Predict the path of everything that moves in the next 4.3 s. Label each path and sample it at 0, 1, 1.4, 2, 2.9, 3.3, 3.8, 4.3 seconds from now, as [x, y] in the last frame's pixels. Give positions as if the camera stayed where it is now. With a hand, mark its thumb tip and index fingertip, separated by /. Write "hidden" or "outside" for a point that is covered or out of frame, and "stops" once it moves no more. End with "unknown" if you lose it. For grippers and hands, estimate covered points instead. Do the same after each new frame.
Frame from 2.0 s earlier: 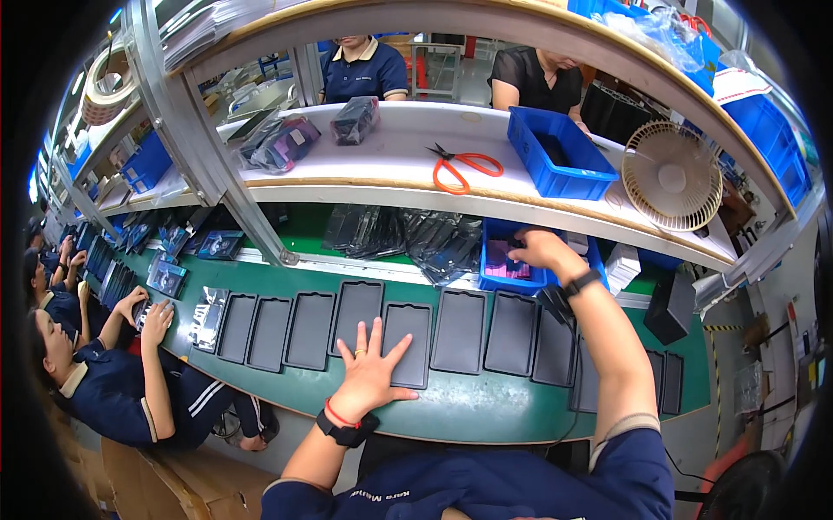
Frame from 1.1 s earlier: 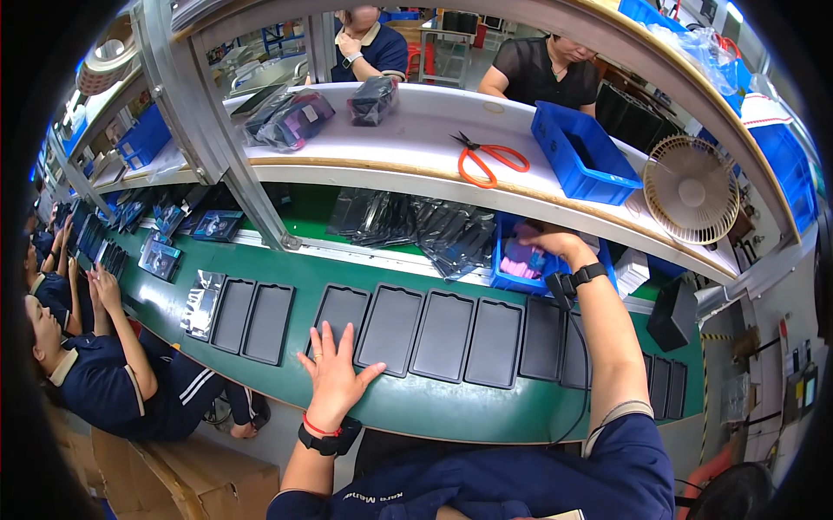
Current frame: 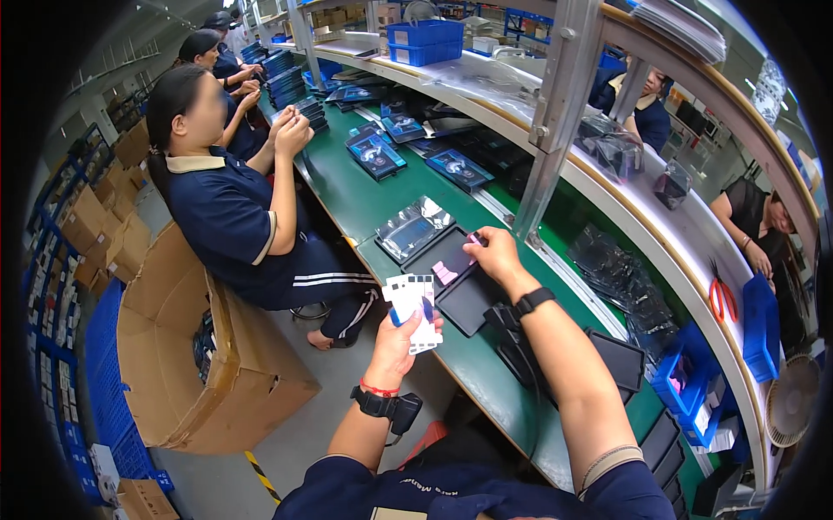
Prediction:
stack of pink and purple films: [413, 309] [469, 318] [535, 347] [548, 356] [570, 369] [543, 348] [591, 371] [639, 418]
black plastic tray: [682, 423] [682, 423] [682, 423] [638, 363] [639, 428] stops
left hand: [421, 313]/[427, 303] [484, 328]/[484, 319] [542, 364]/[545, 348] [552, 367]/[556, 357] [575, 388]/[576, 371] [547, 361]/[552, 346] [595, 394]/[598, 379] [637, 434]/[642, 424]
right hand: [465, 250]/[471, 243] [546, 325]/[562, 315] [545, 355]/[554, 360] [585, 361]/[604, 358] [598, 416]/[618, 401] [584, 363]/[604, 354] [611, 398]/[623, 400] [635, 445]/[643, 450]

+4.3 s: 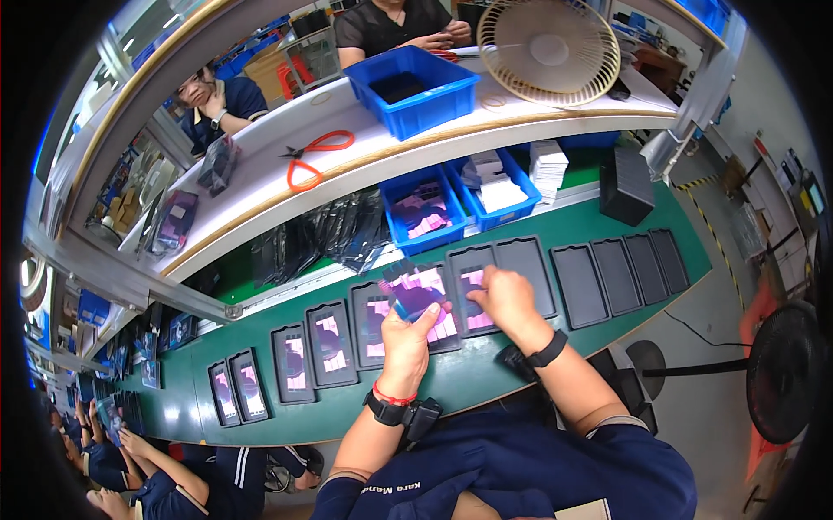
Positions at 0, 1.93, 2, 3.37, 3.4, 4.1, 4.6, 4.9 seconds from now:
stack of pink and purple films: [418, 298] [563, 264] [566, 265] hidden hidden hidden hidden hidden
stack of white cards: hidden hidden hidden [479, 171] [479, 171] [454, 283] [324, 377] [255, 432]
black plastic tray: [669, 261] [669, 261] [669, 261] [647, 264] stops
left hand: [437, 306]/[431, 293] [573, 276]/[567, 262] [578, 279]/[569, 263] [489, 141]/[477, 126] [488, 141]/[476, 128] [455, 279]/[445, 264] [318, 382]/[315, 369] [255, 431]/[247, 425]
right hand: [478, 289]/[492, 280] [637, 258]/[652, 256] [622, 260]/[637, 259] [651, 278]/[664, 259] [651, 278]/[664, 259] [485, 277]/[477, 256] [329, 356]/[326, 347] [241, 379]/[239, 370]

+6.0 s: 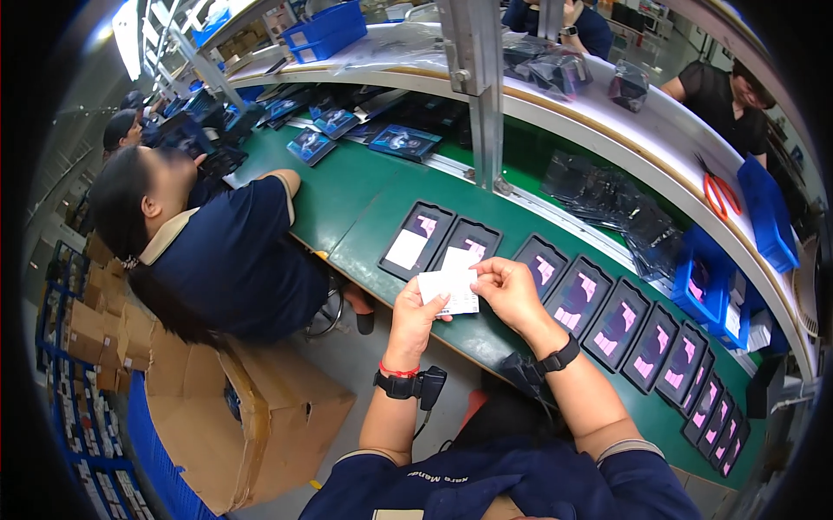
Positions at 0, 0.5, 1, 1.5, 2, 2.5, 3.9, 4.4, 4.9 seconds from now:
stack of white cards: [448, 291] [482, 288] [523, 294] [575, 315] [598, 324] [598, 327] [598, 334] [587, 312] [613, 325]
left hand: [447, 292]/[443, 278] [482, 291]/[480, 276] [524, 296]/[522, 282] [575, 316]/[575, 301] [597, 324]/[604, 312] [597, 332]/[606, 318] [594, 339]/[601, 330] [583, 316]/[588, 304] [613, 328]/[615, 316]
right hand: [471, 288]/[469, 275] [543, 281]/[554, 259] [583, 300]/[587, 283] [597, 324]/[604, 311] [617, 340]/[616, 322] [621, 337]/[622, 318] [619, 344]/[623, 330] [626, 328]/[630, 324] [657, 344]/[660, 332]

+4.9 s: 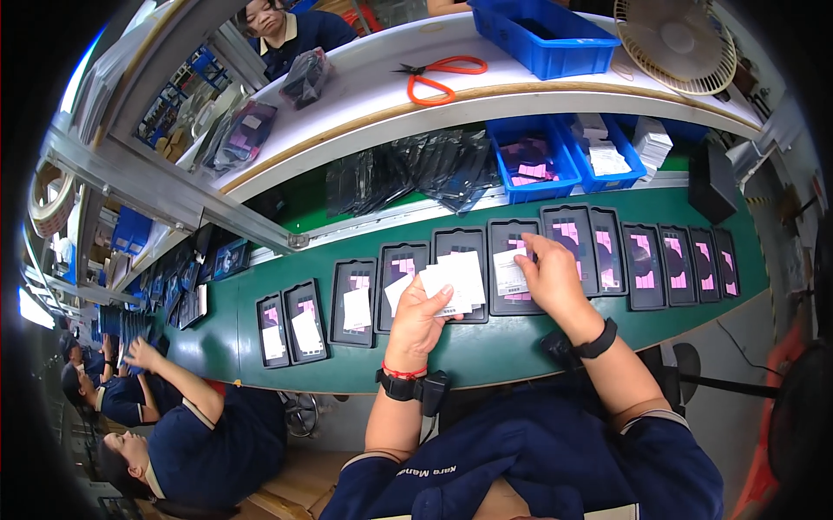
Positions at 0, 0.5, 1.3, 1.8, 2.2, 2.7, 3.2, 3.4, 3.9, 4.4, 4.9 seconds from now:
stack of white cards: [452, 283] [517, 284] [542, 262] [578, 258] [608, 263] [627, 255] [642, 258] [656, 262] [634, 254] [569, 142] hidden
black plastic tray: [726, 263] [726, 263] [726, 263] [726, 263] [726, 263] [726, 263] [726, 263] [726, 263] [726, 263] [711, 259] [705, 257]
left hand: [452, 287]/[450, 272] [511, 288]/[510, 273] [550, 263]/[548, 251] [590, 260]/[584, 248] [611, 258]/[612, 253] [635, 257]/[629, 243] [648, 256]/[645, 248] [654, 255]/[657, 253] [634, 242]/[637, 240] [570, 143]/[557, 134] [392, 213]/[396, 193]
right hand: [526, 257]/[521, 243] [532, 282]/[542, 281] [597, 249]/[597, 251] [607, 253]/[615, 251] [643, 264]/[640, 269] [659, 253]/[652, 256] [673, 257]/[677, 259] [675, 261]/[671, 267] [719, 262]/[719, 267] [715, 275]/[725, 268] [713, 255]/[721, 247]

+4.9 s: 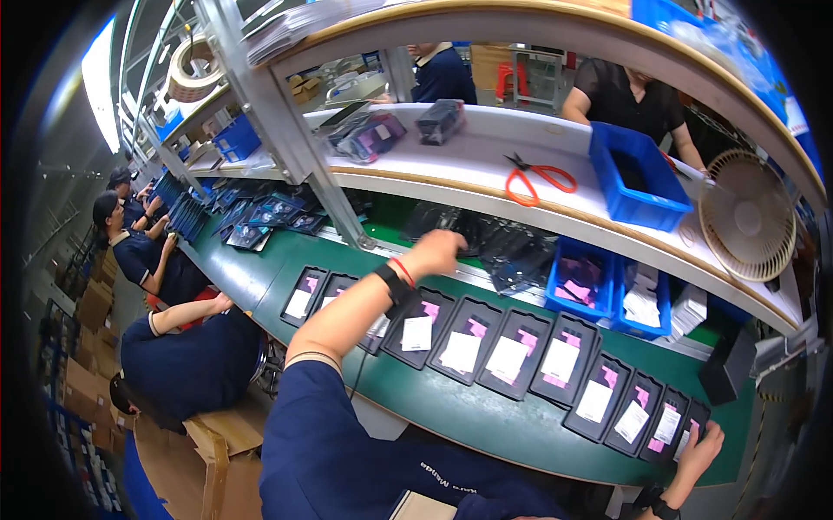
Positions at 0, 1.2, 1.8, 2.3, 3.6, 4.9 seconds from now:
black plastic tray: [386, 311] [386, 311] [386, 311] [386, 311] [376, 303] [323, 285]
black plastic tray: [418, 326] [418, 326] [418, 326] [418, 326] [428, 322] [353, 290]
black plastic tray: [564, 359] [564, 359] [564, 359] [564, 359] [564, 359] [507, 337]
screen in shiny anti-static bag: hidden [330, 230] [287, 268] stops
screen in shiny anti-static bag: hidden hidden [427, 221] [438, 229] [374, 300] [323, 285]
screen in shiny anti-static bag: hidden hidden hidden hidden [419, 315] [352, 288]
left hand: [461, 261]/[473, 247] [318, 331]/[317, 303] [375, 264]/[390, 245] [425, 235]/[441, 216] [387, 347]/[380, 316] unknown
right hand: [699, 434]/[709, 430] [413, 258]/[411, 247] [391, 282]/[393, 267] [448, 247]/[451, 210] [396, 376]/[425, 317] [479, 369]/[482, 361]

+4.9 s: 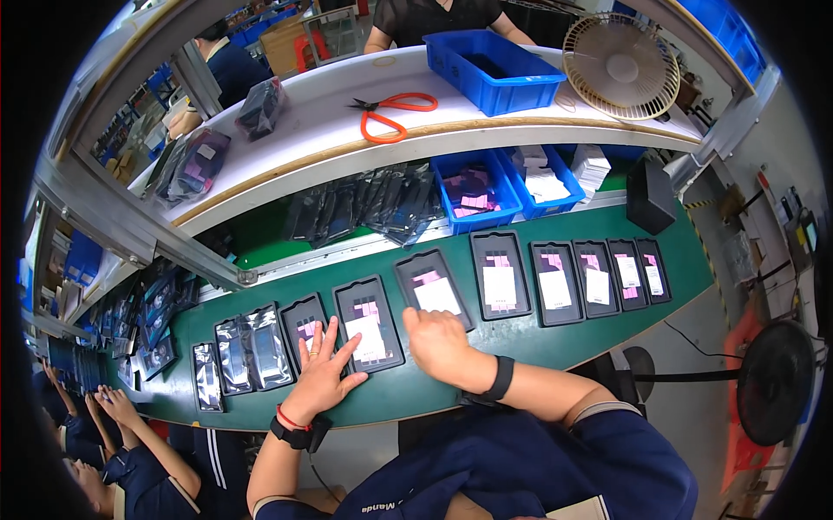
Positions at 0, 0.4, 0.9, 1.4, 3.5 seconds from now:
black plastic tray: [433, 291] [396, 301] stops
black plastic tray: [500, 274] [487, 269] [444, 299] stops
screen in shiny anti-static bag: hidden [311, 221] [323, 221] [313, 222] [309, 340]
right hand: [423, 335]/[422, 326] [453, 313]/[476, 266] [364, 249]/[338, 207] [323, 244]/[314, 206] [418, 225]/[399, 210]

